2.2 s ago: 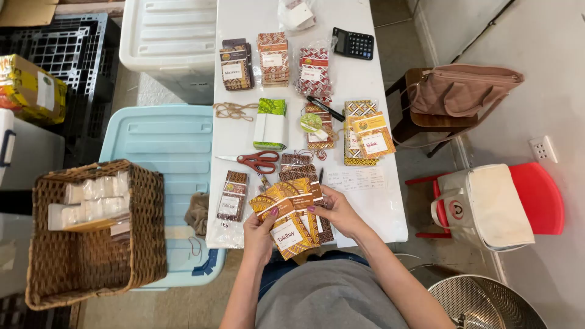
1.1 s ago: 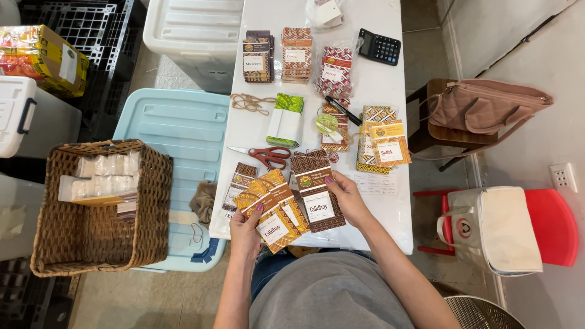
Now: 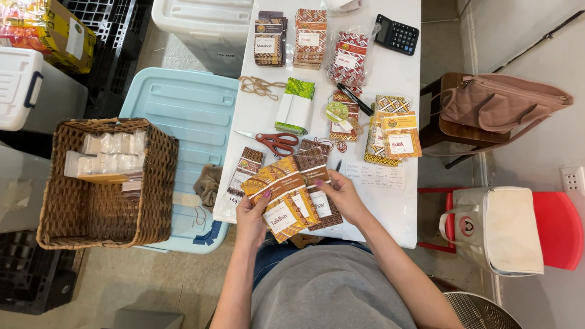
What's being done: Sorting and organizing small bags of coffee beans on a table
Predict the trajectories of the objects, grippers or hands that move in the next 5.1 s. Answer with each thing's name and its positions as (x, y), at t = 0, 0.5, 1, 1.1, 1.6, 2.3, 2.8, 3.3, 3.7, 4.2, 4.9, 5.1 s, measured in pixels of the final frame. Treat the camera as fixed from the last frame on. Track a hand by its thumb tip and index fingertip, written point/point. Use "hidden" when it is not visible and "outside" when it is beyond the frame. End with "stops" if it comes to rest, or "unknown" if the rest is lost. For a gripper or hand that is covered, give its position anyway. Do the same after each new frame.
stack of yellow and brown Talidhay labels: (289, 198) (288, 207) (289, 209) (294, 208) (297, 205) (297, 211) (300, 217) (291, 204) (295, 202) (288, 207) (277, 204) (276, 204)
stack of brown Talidhay labels: (246, 170) (246, 170) (246, 170) (246, 170) (246, 170) (246, 170) (246, 170) (246, 170) (244, 167) (239, 177) (222, 174) (219, 172)
clear plastic bag with handwriting: (229, 205) (229, 205) (229, 205) (229, 205) (229, 205) (229, 205) (229, 205) (229, 205) (229, 205) (229, 205) (207, 178) (198, 175)
left hand: (269, 190)/(265, 187) (273, 194)/(272, 193) (266, 195)/(267, 192) (263, 195)/(262, 193) (255, 195)/(255, 192) (311, 219)/(311, 207) (304, 226)/(309, 218) (280, 214)/(288, 202) (252, 191)/(227, 168) (246, 195)/(227, 182) (227, 192)/(220, 183) (227, 190)/(217, 178)
right hand: (315, 181)/(312, 174) (303, 195)/(304, 180) (311, 192)/(314, 178) (313, 191)/(317, 176) (315, 190)/(318, 175) (314, 220)/(310, 211) (317, 223)/(312, 216) (308, 223)/(306, 216) (309, 220)/(312, 218) (307, 228)/(307, 223) (306, 222)/(307, 215) (309, 222)/(308, 215)

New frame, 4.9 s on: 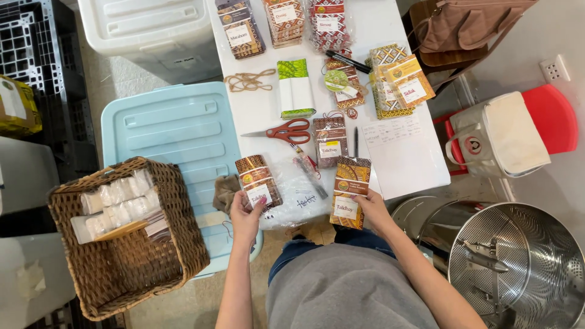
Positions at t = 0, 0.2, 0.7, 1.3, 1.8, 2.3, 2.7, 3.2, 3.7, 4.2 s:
stack of yellow and brown Talidhay labels: (350, 193) (349, 192) (351, 193) (352, 191) (353, 193) (345, 194) (294, 190) (284, 173) stops
stack of brown Talidhay labels: (259, 183) (256, 182) (259, 181) (259, 186) (254, 186) (241, 192) (234, 205) (249, 217) (275, 210) (352, 146)
clear plastic bag with handwriting: (296, 195) (292, 195) (292, 197) (293, 198) (290, 199) (279, 202) (268, 222) (266, 246) (282, 247) (275, 189)
left hand: (267, 198)/(255, 192) (266, 196)/(252, 189) (272, 194)/(260, 185) (285, 194)/(267, 174) (275, 194)/(259, 177) (258, 200)/(244, 184) (253, 213)/(238, 193) (266, 226)/(254, 206) (288, 230)/(287, 207) (272, 187)/(260, 168)
right hand: (351, 197)/(348, 191) (353, 196)/(348, 190) (355, 197)/(350, 189) (355, 196)/(351, 187) (355, 198)/(352, 189) (347, 202)/(347, 188) (298, 199)/(303, 178) (302, 177)/(299, 160) (280, 188)/(281, 187) (379, 132)/(378, 141)

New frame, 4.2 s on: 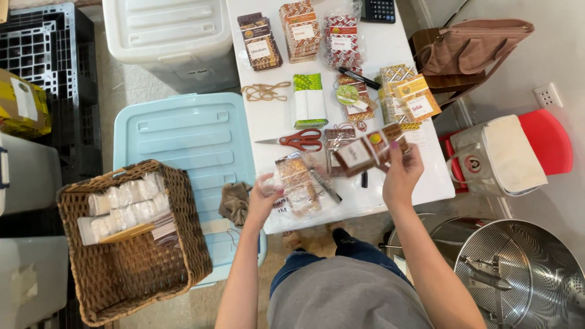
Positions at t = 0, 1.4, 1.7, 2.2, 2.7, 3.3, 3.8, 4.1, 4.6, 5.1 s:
stack of brown Talidhay labels: (367, 152) (346, 202) (347, 203) (346, 200) (346, 202) (342, 200) (339, 203) (343, 205) (347, 201) (352, 201)
clear plastic bag with handwriting: (291, 192) (316, 186) stops
left hand: (285, 193)/(273, 174) (339, 197)/(353, 201) (339, 197)/(352, 196) (330, 201)/(324, 208) (354, 213)/(348, 199) (339, 202)/(357, 202) (347, 205)/(330, 183) (351, 207)/(340, 183) (346, 195)/(346, 181) (354, 203)/(350, 183)
right hand: (394, 140)/(392, 149) (342, 230)/(341, 166) (346, 230)/(347, 166) (354, 184)/(357, 187) (353, 187)/(356, 190) (359, 187)/(362, 179) (350, 195)/(355, 176) (350, 197)/(354, 181) (360, 182)/(356, 177) (353, 190)/(358, 159)

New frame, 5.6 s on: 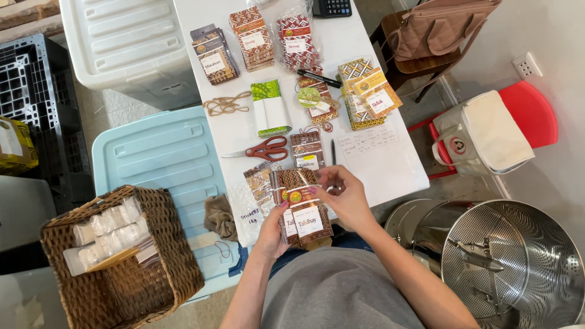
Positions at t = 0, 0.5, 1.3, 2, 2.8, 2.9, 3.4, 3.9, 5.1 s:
stack of brown Talidhay labels: (302, 207) (301, 205) (307, 208) (306, 206) (299, 202) (299, 203) (300, 202) (297, 192) (318, 214)
left hand: (288, 205)/(303, 200) (295, 199)/(302, 193) (290, 198)/(288, 201) (292, 202)/(296, 190) (284, 206)/(285, 196) (285, 206)/(285, 196) (293, 202)/(295, 196) (294, 193)/(290, 180) (299, 224)/(295, 221)
right hand: (312, 189)/(321, 174) (308, 191)/(314, 194) (311, 189)/(315, 191) (313, 191)/(314, 191) (317, 189)/(312, 189) (316, 189)/(312, 191) (315, 187)/(310, 186) (285, 212)/(308, 175) (337, 205)/(330, 195)

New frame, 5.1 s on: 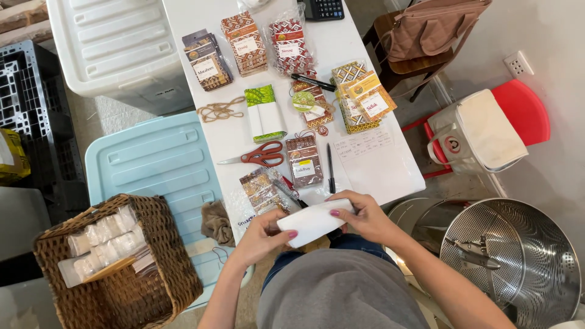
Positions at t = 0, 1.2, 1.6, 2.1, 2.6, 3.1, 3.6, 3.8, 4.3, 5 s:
stack of brown Talidhay labels: (315, 222) (324, 229) (326, 240) (325, 239) (325, 239) (328, 237) (310, 227) (300, 229) (291, 225) (306, 229)
left hand: (296, 233)/(292, 230) (308, 234)/(312, 220) (313, 242)/(318, 231) (312, 241)/(321, 230) (312, 240)/(319, 228) (315, 237)/(320, 225) (300, 231)/(299, 219) (290, 236)/(289, 223) (282, 231)/(279, 220) (295, 231)/(295, 219)
right hand: (333, 213)/(327, 203) (342, 228)/(330, 219) (344, 237)/(338, 234) (343, 236)/(330, 226) (341, 230)/(331, 226) (345, 225)/(338, 226) (312, 167)/(309, 156) (308, 168)/(308, 165) (310, 167)/(309, 167) (320, 220)/(315, 213)

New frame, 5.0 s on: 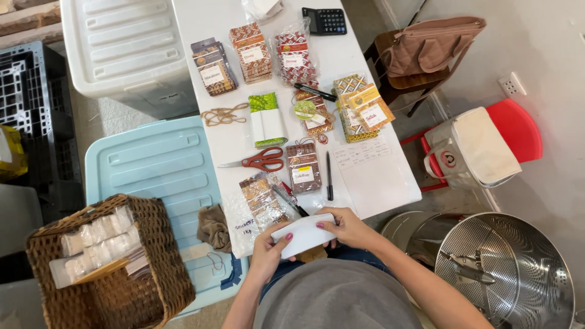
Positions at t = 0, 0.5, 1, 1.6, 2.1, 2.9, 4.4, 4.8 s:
stack of brown Talidhay labels: (303, 234) (310, 230) (307, 227) (302, 220) (304, 215) (310, 200) (335, 235) (311, 238)
left hand: (292, 236)/(292, 224) (300, 233)/(300, 220) (291, 226)/(290, 215) (290, 225)/(288, 216) (284, 220)/(287, 210) (320, 226)/(292, 200) (326, 254)/(324, 223) (312, 252)/(322, 249)
right hand: (317, 225)/(312, 218) (327, 215)/(323, 216) (324, 227)/(321, 217) (317, 221)/(321, 211) (321, 214)/(322, 207) (326, 184)/(314, 189) (326, 201)/(338, 217) (334, 222)/(331, 217)

